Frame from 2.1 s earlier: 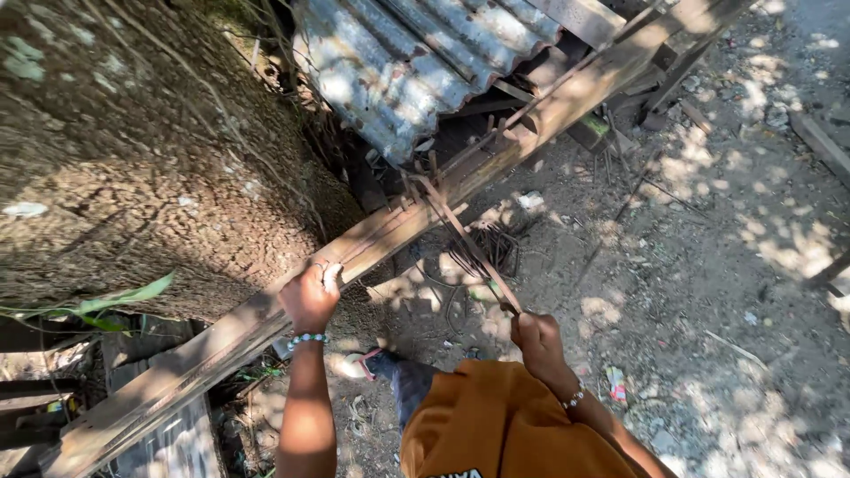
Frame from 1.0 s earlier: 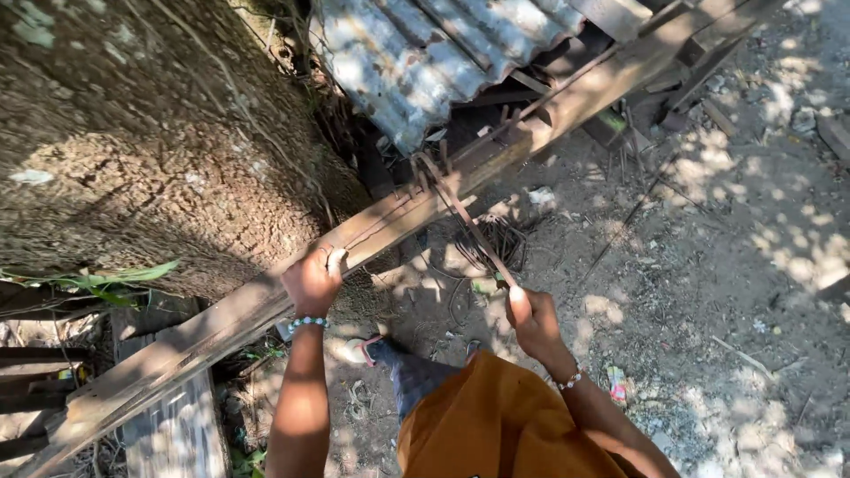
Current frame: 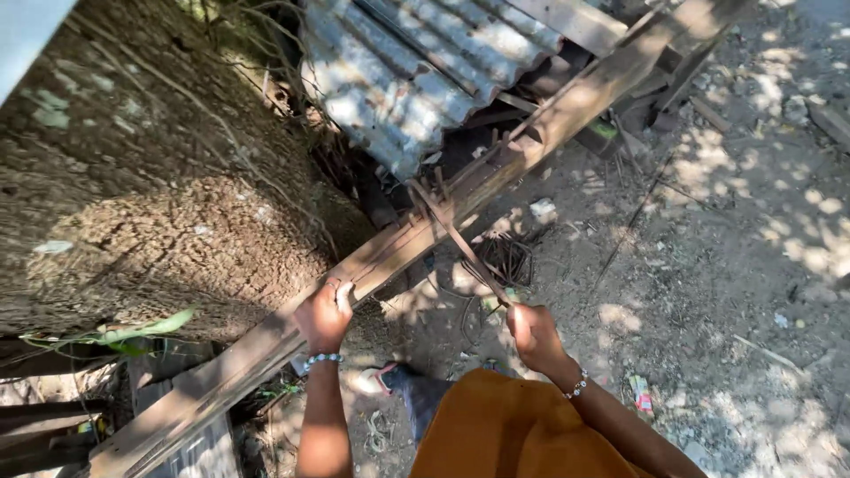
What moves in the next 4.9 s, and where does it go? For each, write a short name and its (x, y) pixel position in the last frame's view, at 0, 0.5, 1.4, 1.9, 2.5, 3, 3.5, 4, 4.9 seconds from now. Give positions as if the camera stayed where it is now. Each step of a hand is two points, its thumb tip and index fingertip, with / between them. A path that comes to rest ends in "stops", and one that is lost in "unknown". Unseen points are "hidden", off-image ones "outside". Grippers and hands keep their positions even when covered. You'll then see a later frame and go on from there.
rusty metal hacksaw: (465, 247) (448, 223) (470, 260) (444, 224) (424, 195) (443, 229) (464, 260) (431, 211) (466, 255)
left hand: (351, 284)/(341, 288) (351, 286)/(342, 289) (349, 288)/(342, 293) (347, 288)/(339, 300) (346, 291)/(337, 304) (346, 292)/(339, 292) (345, 289)/(337, 296) (345, 289)/(336, 298) (349, 287)/(340, 303)
right hand: (509, 304)/(511, 331) (485, 271)/(492, 305) (517, 313)/(521, 349) (488, 291)/(486, 304) (462, 241)/(467, 277) (489, 275)/(493, 314) (503, 315)/(517, 344) (471, 254)/(476, 292) (514, 321)/(518, 350)

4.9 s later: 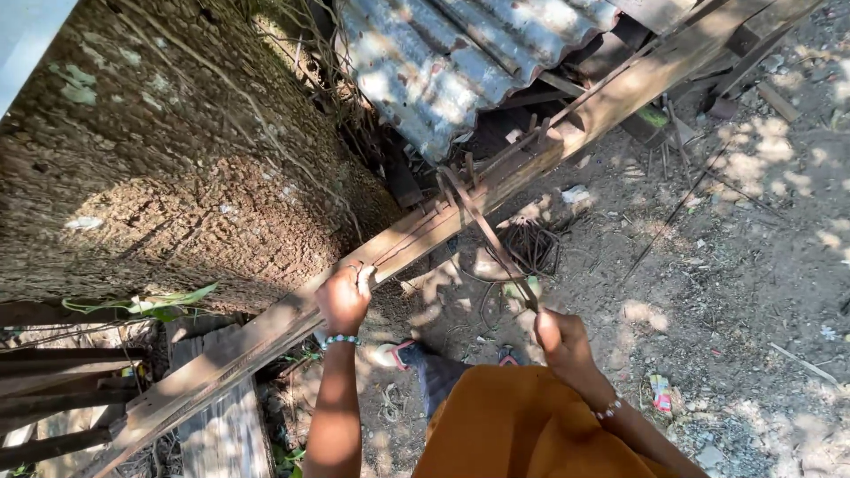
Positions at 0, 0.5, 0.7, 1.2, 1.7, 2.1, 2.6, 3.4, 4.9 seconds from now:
rusty metal hacksaw: (494, 243) (463, 193) (498, 250) (464, 198) (451, 185) (500, 262) (464, 198) (480, 226) (480, 218)
right hand: (539, 315)/(541, 345) (499, 252)/(503, 287) (548, 324)/(554, 356) (498, 261)/(504, 292) (474, 243)/(475, 256) (544, 332)/(559, 361) (497, 261)/(497, 290) (521, 291)/(527, 324) (524, 291)/(528, 321)

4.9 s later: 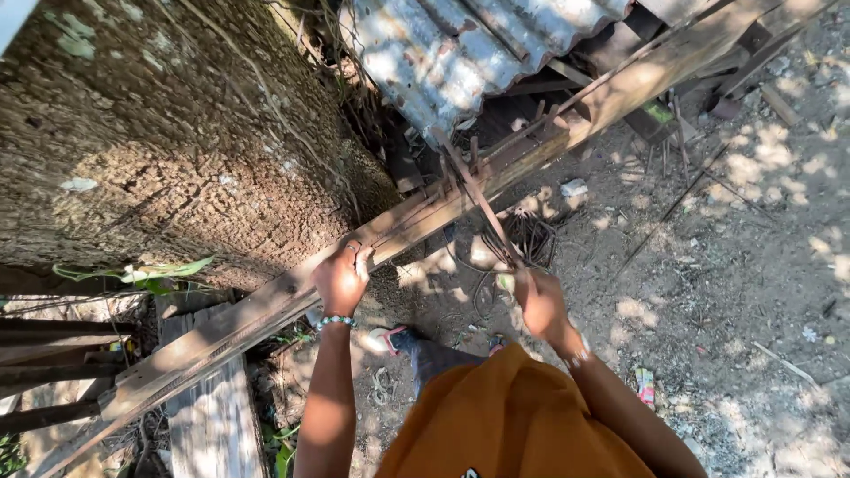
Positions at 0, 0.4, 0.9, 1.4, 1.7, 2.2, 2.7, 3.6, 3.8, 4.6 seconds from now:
rusty metal hacksaw: (483, 207) (455, 167) (502, 237) (472, 196) (491, 219) (483, 215) (452, 164) (476, 203) (498, 237) (460, 164)
right hand: (523, 281)/(526, 312) (484, 232)/(492, 261) (542, 311)/(543, 341) (508, 257)/(508, 281) (529, 277)/(529, 316) (526, 286)/(527, 319) (483, 223)/(484, 249) (513, 278)/(512, 299) (538, 316)/(544, 352) (486, 224)/(486, 221)

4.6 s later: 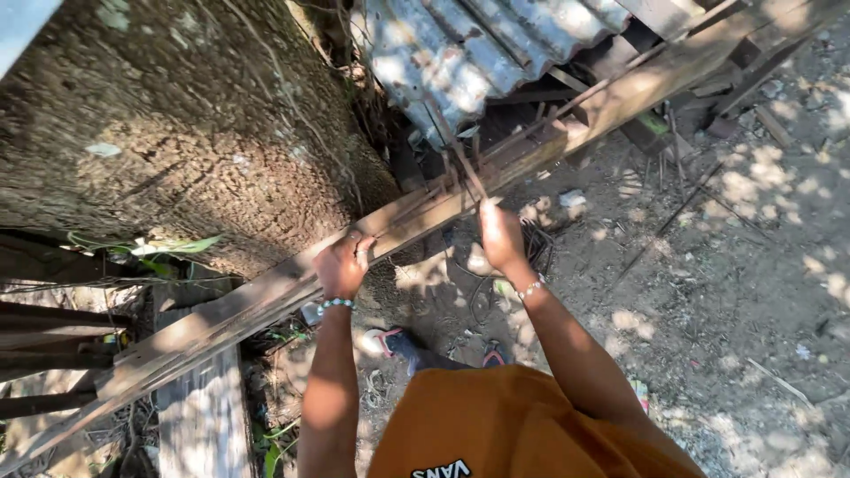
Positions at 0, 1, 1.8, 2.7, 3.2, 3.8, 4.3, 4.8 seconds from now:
rusty metal hacksaw: (460, 157) (485, 217) (490, 232) (495, 228) (490, 211) (465, 166) (454, 155) (492, 225)
right hand: (483, 216)/(483, 213) (517, 306)/(525, 313) (537, 318)/(539, 311) (534, 307)/(532, 317) (522, 293)/(524, 312) (500, 228)/(496, 263) (488, 211)/(487, 241) (531, 300)/(533, 320)

